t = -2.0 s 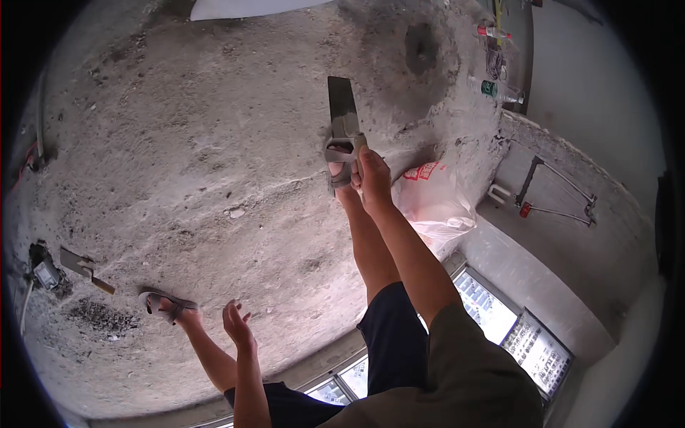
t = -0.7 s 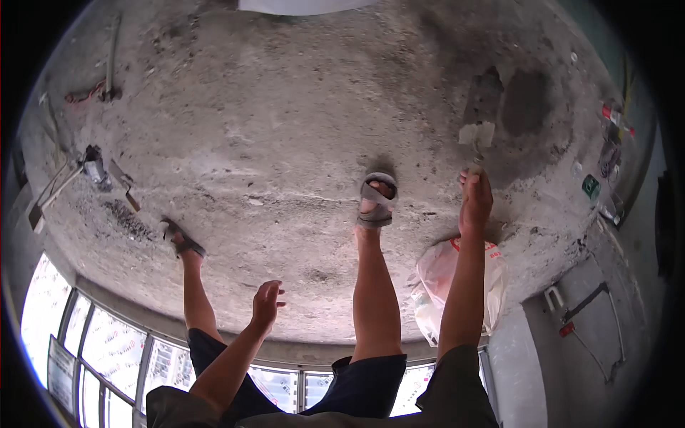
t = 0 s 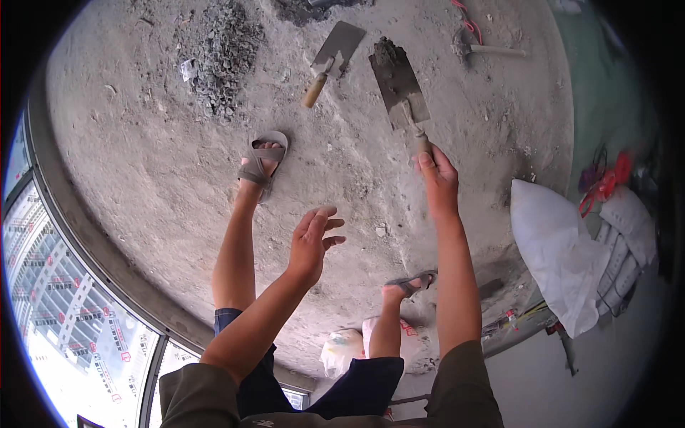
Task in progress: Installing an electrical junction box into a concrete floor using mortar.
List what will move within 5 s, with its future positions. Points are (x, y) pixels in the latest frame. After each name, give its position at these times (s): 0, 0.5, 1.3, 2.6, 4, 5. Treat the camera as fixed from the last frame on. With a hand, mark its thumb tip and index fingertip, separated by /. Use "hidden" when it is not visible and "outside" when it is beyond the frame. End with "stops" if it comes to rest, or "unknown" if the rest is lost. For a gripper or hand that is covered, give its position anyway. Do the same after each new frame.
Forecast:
long rectangular trowel with mortar-crusted handle: (408, 109) (347, 25) (354, 29) (362, 46) (492, 296) (488, 295)
left hand: (322, 213)/(332, 212) (289, 177)/(307, 173) (242, 154)/(266, 148) (245, 155)/(268, 148) (384, 311)/(377, 305) (368, 307)/(361, 303)
right hand: (422, 154)/(420, 146) (355, 30)/(373, 43) (363, 34)/(371, 51) (378, 70)/(378, 90) (483, 299)/(483, 298) (481, 304)/(485, 299)

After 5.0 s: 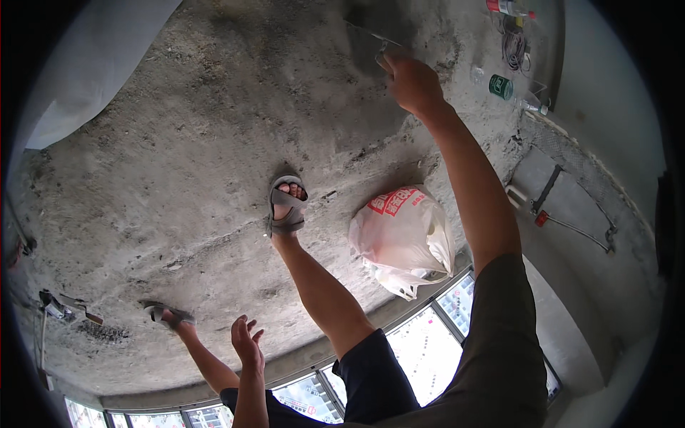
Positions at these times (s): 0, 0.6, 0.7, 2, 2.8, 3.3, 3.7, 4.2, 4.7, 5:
long rectangular trowel with mortar-crusted handle: (380, 47) (391, 47) (392, 41) (404, 60) (387, 62) (375, 121) (372, 59) (283, 179) (104, 371) (85, 383)
left hand: (239, 322)/(243, 316) (242, 322)/(245, 317) (243, 322)/(246, 317) (238, 321)/(244, 316) (230, 324)/(236, 319) (226, 326)/(231, 321) (232, 323)/(237, 319) (232, 343)/(238, 334) (143, 390)/(141, 376) (111, 397)/(105, 384)
right hand: (393, 71)/(389, 56) (400, 64)/(402, 57) (401, 63)/(402, 56) (415, 89)/(416, 79) (395, 85)/(397, 77) (399, 148)/(389, 145) (393, 87)/(386, 89) (329, 231)/(331, 235) (121, 392)/(124, 380) (94, 395)/(98, 388)

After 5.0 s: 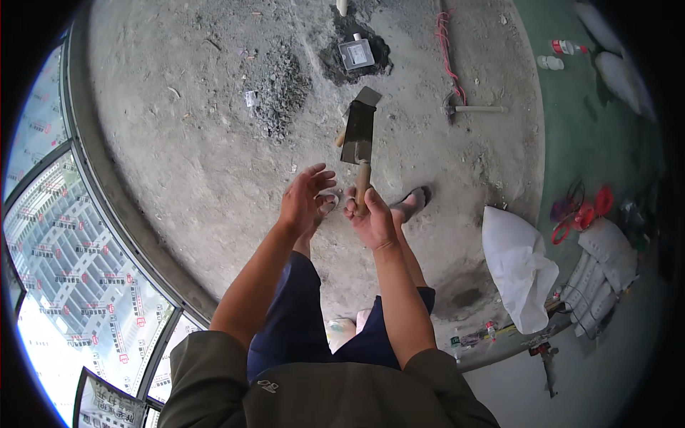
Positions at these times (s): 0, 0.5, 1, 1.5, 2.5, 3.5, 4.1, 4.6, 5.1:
long rectangular trowel with mortar-crusted handle: (360, 151) (351, 95) (302, 77) (304, 47) (310, 44) stops
wide trowel with yellow-brown wooden handle: (365, 100) (365, 100) (359, 122) (371, 117) (331, 59) (363, 57) (344, 47) (362, 41) (364, 40)
left hand: (307, 170)/(325, 166) (341, 115)/(348, 125) (297, 101)/(298, 103) (297, 62)/(297, 62) (302, 59)/(301, 58) (284, 57)/(292, 49) (286, 50)/(297, 41) (284, 49)/(298, 42) (280, 51)/(295, 44)
right hand: (372, 189)/(358, 182) (349, 125)/(343, 125) (341, 139)/(351, 154) (361, 132)/(366, 133) (313, 71)/(319, 72) (350, 76)/(357, 73) (336, 64)/(342, 65) (355, 54)/(361, 52) (357, 50)/(363, 50)

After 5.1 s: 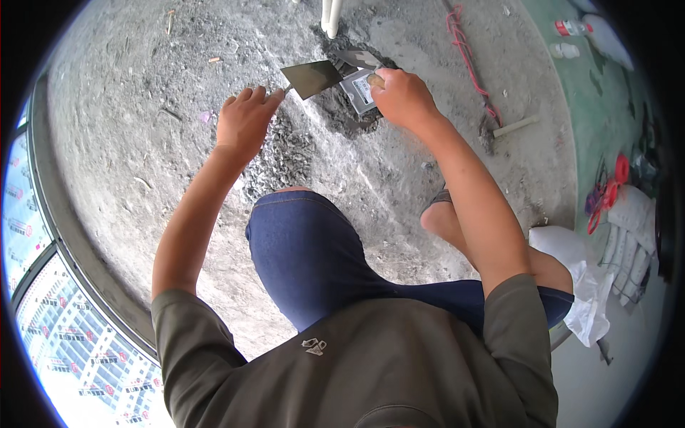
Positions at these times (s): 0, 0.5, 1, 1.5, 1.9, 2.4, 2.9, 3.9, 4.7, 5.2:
long rectangular trowel with mortar-crusted handle: (300, 83) (235, 87) (188, 85) (204, 112) (204, 101) (198, 111) (200, 107) (210, 103) (292, 55) (326, 57)
wide trowel with yellow-brown wooden handle: (369, 66) (398, 53) (369, 44) (380, 58) (370, 69) (353, 62) (362, 55) (347, 64) (364, 56) (321, 85)
left hand: (262, 107)/(281, 92) (230, 117)/(234, 103) (175, 117)/(192, 102) (187, 137)/(201, 129) (194, 124)/(207, 115) (193, 133)/(204, 124) (195, 128)/(208, 120) (206, 122)/(218, 115) (310, 63)/(335, 66) (334, 77)/(358, 76)
right hand: (376, 84)/(381, 82) (436, 76)/(429, 56) (399, 58)/(387, 43) (403, 72)/(391, 55) (395, 85)/(384, 71) (382, 77)/(371, 64) (386, 71)/(375, 57) (373, 73)/(363, 62) (386, 66)/(371, 73) (379, 60)/(371, 83)

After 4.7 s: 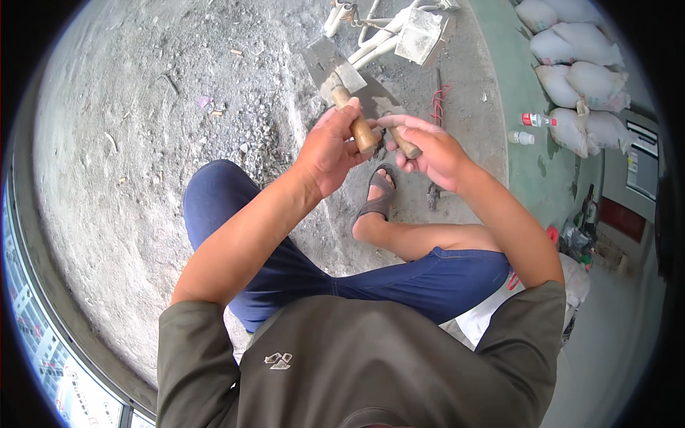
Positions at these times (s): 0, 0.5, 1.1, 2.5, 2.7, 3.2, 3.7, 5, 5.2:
long rectangular trowel with mortar-crusted handle: (340, 88) (364, 101) (406, 160) (401, 157) (393, 161) (381, 151) (378, 162) (390, 174) (390, 173)
wide trowel with yellow-brown wooden handle: (386, 111) (342, 118) (287, 120) (304, 112) (308, 113) stops
left hand: (354, 101)/(364, 110) (358, 117)/(370, 122) (285, 129)/(289, 120) (295, 128)/(301, 122) (298, 128)/(303, 121) (298, 128)/(304, 121) stops
right hand: (401, 125)/(383, 124) (402, 120)/(383, 132) (412, 174)/(402, 183) (402, 173)/(402, 182) (395, 178)/(395, 188) (402, 165)/(390, 169) (400, 175)/(387, 180) (397, 189)/(402, 186) (397, 191)/(403, 188)

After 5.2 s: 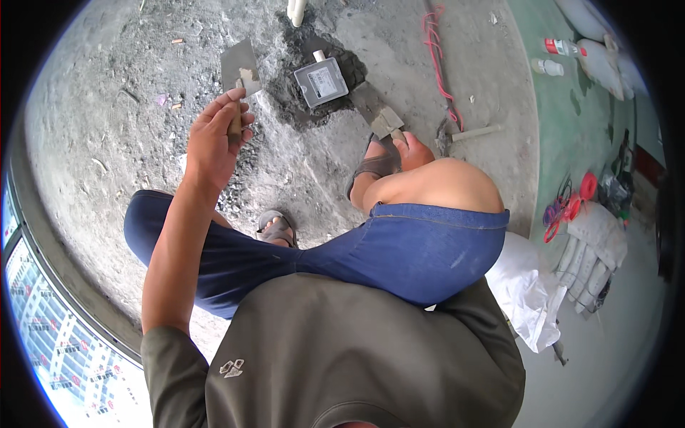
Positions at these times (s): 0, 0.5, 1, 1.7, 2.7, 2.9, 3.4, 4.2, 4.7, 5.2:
long rectangular trowel with mortar-crusted handle: (384, 120) (392, 102) (400, 74) (383, 42) (401, 81) (370, 77) (368, 81) (393, 95) (396, 102) (385, 112)
wide trowel with yellow-brown wooden handle: (240, 82) (234, 85) (223, 90) (208, 99) (220, 89) (222, 90) (229, 86) (225, 87) (231, 84) (243, 80)
left hand: (232, 103)/(243, 92) (227, 105)/(237, 93) (216, 113)/(226, 100) (200, 129)/(208, 113) (211, 118)/(219, 104) (212, 117)/(221, 104) (218, 112)/(228, 100) (217, 112)/(228, 99) (221, 108)/(233, 96) (231, 103)/(244, 91)
right hand: (395, 140)/(403, 135) (408, 122)/(413, 113) (426, 72)/(422, 59) (411, 34)/(401, 23) (417, 96)/(421, 91) (383, 96)/(393, 96) (378, 104)/(388, 100) (398, 117)/(407, 113) (411, 120)/(407, 127) (406, 120)/(392, 128)

